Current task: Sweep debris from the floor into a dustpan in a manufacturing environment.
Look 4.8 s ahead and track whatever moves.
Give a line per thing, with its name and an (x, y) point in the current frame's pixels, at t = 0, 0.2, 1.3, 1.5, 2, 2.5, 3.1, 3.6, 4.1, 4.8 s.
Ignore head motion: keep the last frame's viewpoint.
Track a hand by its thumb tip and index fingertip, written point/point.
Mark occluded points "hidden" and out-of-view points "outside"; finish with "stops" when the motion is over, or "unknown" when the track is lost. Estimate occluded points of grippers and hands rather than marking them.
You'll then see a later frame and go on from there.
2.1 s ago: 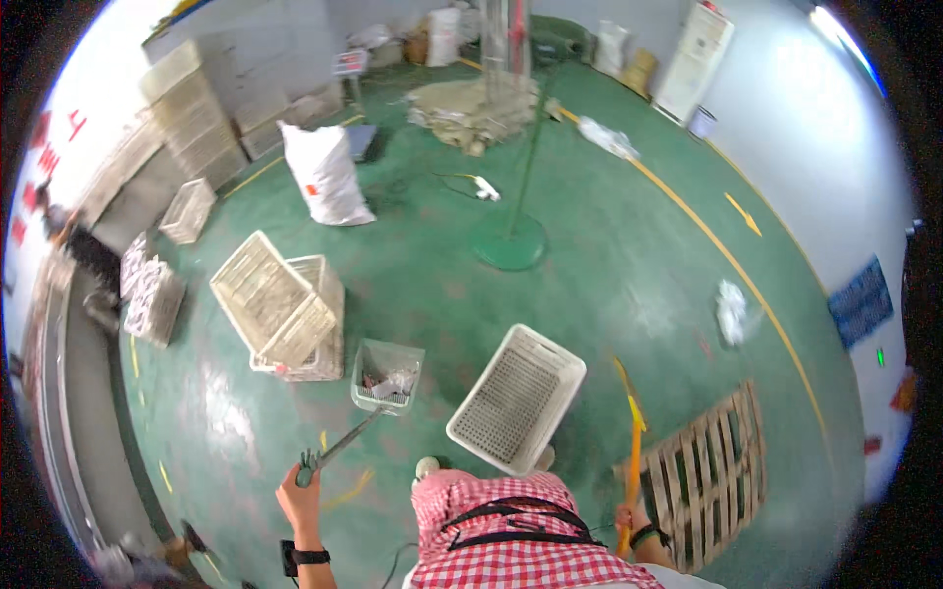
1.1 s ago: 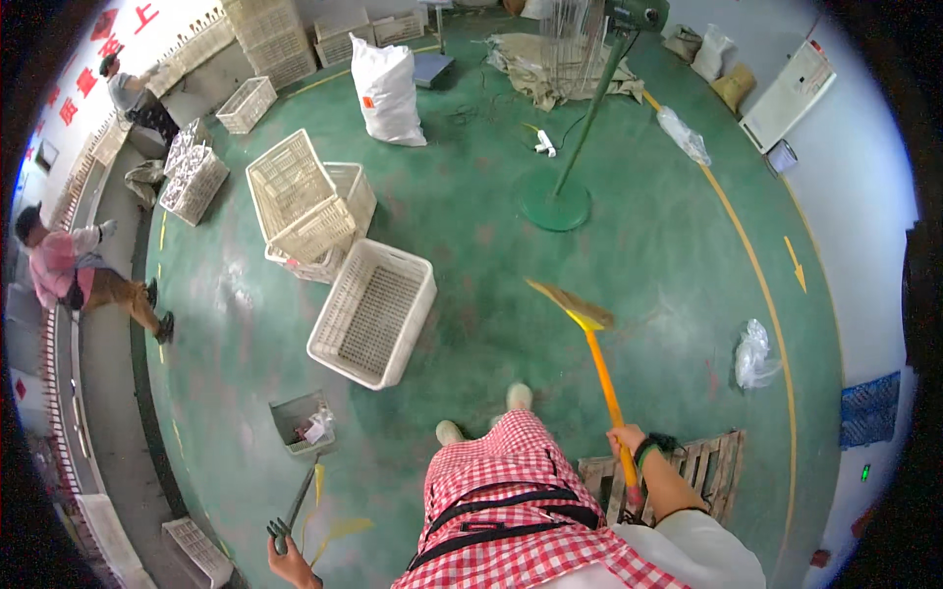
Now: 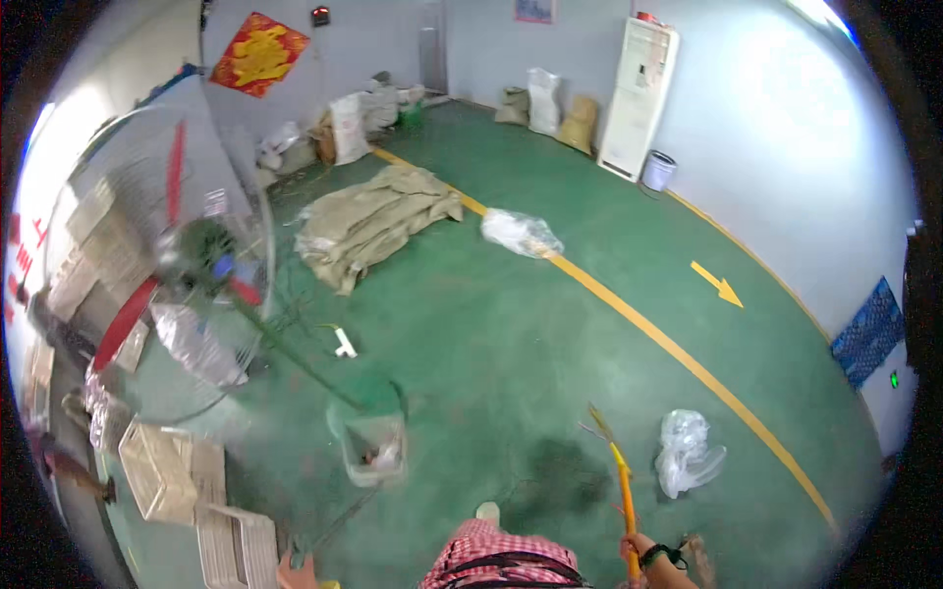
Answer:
long-handled green dustpan: (370, 442) (419, 356) (435, 163) (427, 149) (416, 111) (405, 82) (394, 97) (398, 79) (403, 107) (362, 140)
orange-handled broom: (623, 471) (656, 472) (581, 229) (560, 201) (520, 148) (502, 138) (483, 104) (462, 112) (454, 120) (389, 123)
yellow plastic strap: (329, 583) (358, 456) (414, 124) (414, 107) (406, 83) (398, 73) (396, 84) (395, 77) (387, 70) (376, 85)
left hand: (303, 564)/(292, 558) (343, 417)/(324, 414) (411, 114)/(404, 115) (411, 100)/(405, 101) (401, 75)/(397, 76) (391, 67)/(390, 69) (400, 85)/(400, 84) (398, 77)/(402, 77) (384, 69)/(383, 71) (371, 85)/(368, 86)
right hand: (610, 535)/(616, 539) (638, 527)/(638, 533) (544, 187)/(545, 186) (530, 156)/(531, 155) (500, 123)/(501, 123) (485, 113)/(484, 112) (460, 81)/(461, 81) (453, 82)/(453, 82) (448, 83)/(450, 82) (381, 82)/(380, 84)

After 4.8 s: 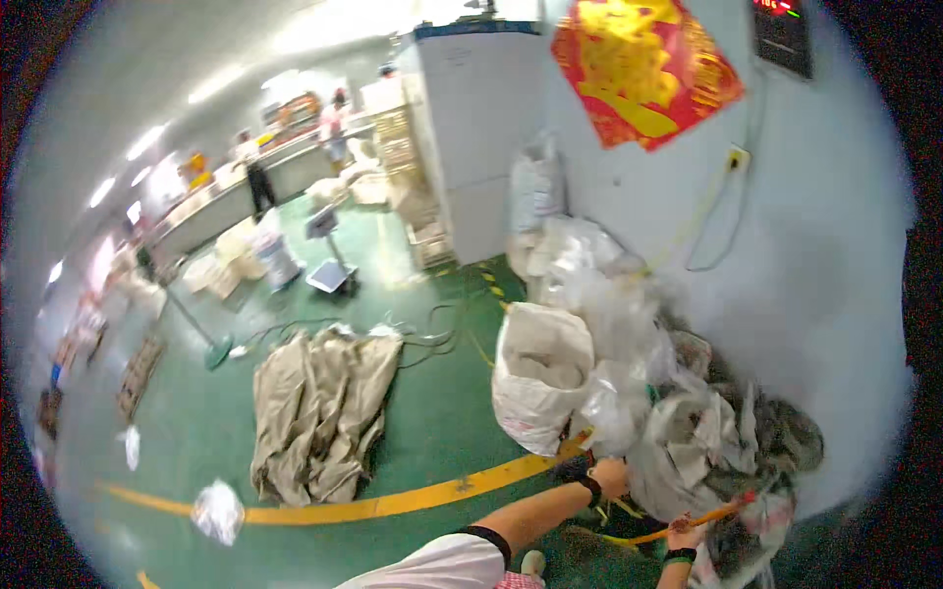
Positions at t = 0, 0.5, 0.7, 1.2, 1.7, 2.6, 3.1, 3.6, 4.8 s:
long-handled green dustpan: (575, 471) (590, 487) (566, 496) (566, 496) (566, 496) hidden hidden hidden hidden
orange-handled broom: (648, 537) (647, 518) (647, 518) (647, 518) (647, 518) hidden hidden hidden hidden
yellow plastic strap: (619, 508) (561, 495) (483, 491) (343, 536) (306, 578) (159, 485) (127, 424) (112, 388) (129, 302)
left hand: (619, 485)/(617, 474) (558, 473)/(562, 474) (429, 485)/(441, 488) (322, 560)/(332, 566) (287, 574)/(298, 579) (157, 483)/(161, 485) (136, 454)/(138, 459) (118, 385)/(118, 386) (136, 295)/(136, 296)
right hand: (699, 521)/(681, 517) (561, 512)/(529, 525) (557, 506)/(528, 507) (546, 513)/(545, 524) (434, 507)/(438, 514) (253, 434)/(259, 444) (201, 390)/(206, 393) (173, 361)/(176, 360) (139, 311)/(139, 313)

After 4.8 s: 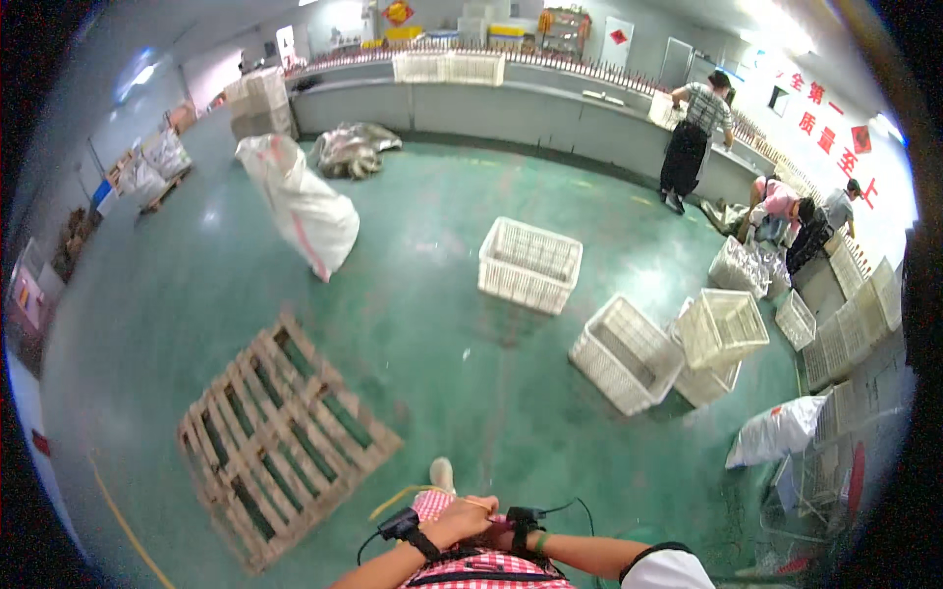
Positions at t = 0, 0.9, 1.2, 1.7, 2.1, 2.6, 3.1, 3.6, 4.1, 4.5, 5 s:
yellow plastic strap: (398, 498) (465, 229) (462, 210) (479, 179) (503, 144) (497, 126) (477, 107) (482, 113) (453, 103) stops
pair of blue and white striped gloves: hidden (500, 137) (493, 127) (495, 96) (523, 79) (494, 57) (468, 51) (462, 55) (446, 46) (446, 50) (451, 52)
small shiny cap-shaped part: hidden hidden hidden hidden hidden (438, 54) (438, 54) (438, 54) (418, 52) (408, 55) (402, 54)
left hand: (495, 517)/(490, 512) (465, 146)/(467, 152) (453, 127)/(455, 133) (487, 98)/(490, 101) (501, 74)/(501, 78) (444, 51)/(445, 52) (418, 35)/(417, 35) (430, 48)/(426, 46) (421, 48)/(419, 48) (412, 51)/(410, 52) (405, 50)/(404, 50)
right hand: (472, 539)/(459, 534) (506, 138)/(501, 140) (495, 127)/(492, 130) (502, 96)/(499, 98) (524, 80)/(523, 80) (493, 57)/(496, 56) (469, 49)/(471, 50) (457, 58)/(465, 55) (444, 44)/(449, 47) (443, 48)/(448, 51) (450, 51)/(451, 53)

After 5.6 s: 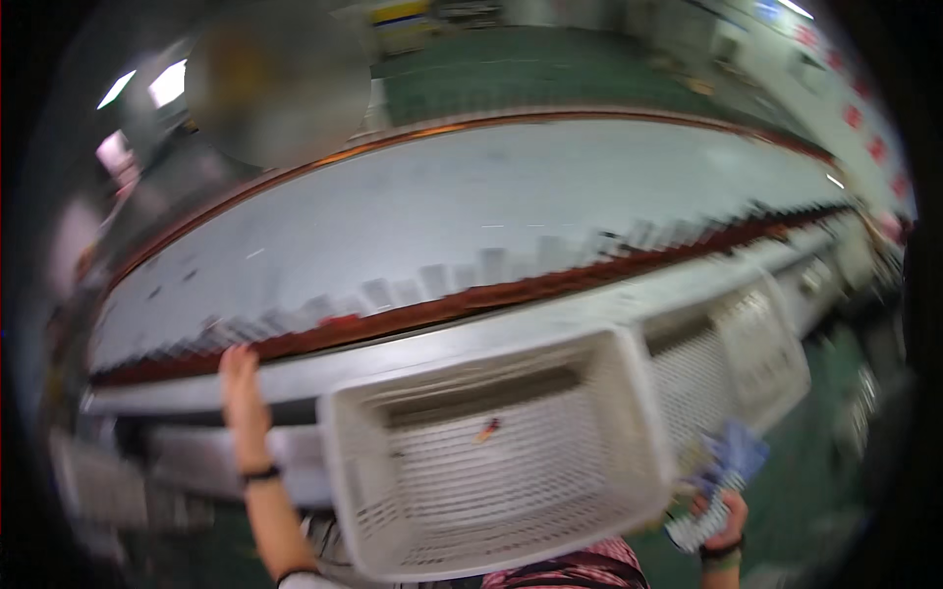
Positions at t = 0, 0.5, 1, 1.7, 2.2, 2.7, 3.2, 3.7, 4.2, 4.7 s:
yellow plastic strap: (681, 486) (606, 474) (717, 464) (721, 278) stops
pair of blue and white striped gloves: (722, 479) (798, 460) (834, 452) (848, 324) (848, 283) (846, 274) (840, 268) (847, 268) (854, 274) (853, 258)
left hand: (247, 366)/(235, 349) (732, 512)/(729, 477) (832, 396)/(830, 401) (846, 340)/(852, 331) (844, 284)/(843, 272) (850, 283)/(850, 274) (836, 253)/(835, 258) (842, 252)/(840, 263) (853, 275)/(850, 279) (862, 270)/(861, 268)
right hand: (723, 487)/(712, 478) (808, 471)/(799, 434) (836, 460)/(831, 452) (851, 334)/(845, 327) (852, 289)/(844, 283) (846, 277)/(840, 271) (844, 273)/(841, 272) (851, 273)/(853, 272) (859, 276)/(857, 270) (847, 263)/(847, 252)

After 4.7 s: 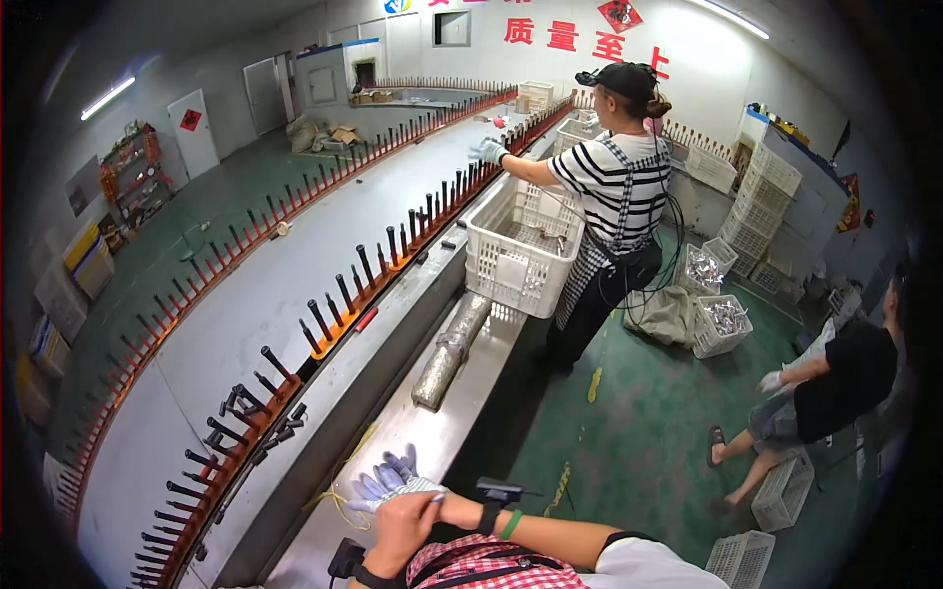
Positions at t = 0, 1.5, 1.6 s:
pair of blue and white striped gloves: (393, 484) (671, 519) (675, 522)
left hand: (438, 503)/(437, 495) (676, 547)/(672, 547) (677, 557)/(675, 554)
right hand: (392, 493)/(377, 472) (669, 484)/(649, 478) (673, 491)/(660, 484)

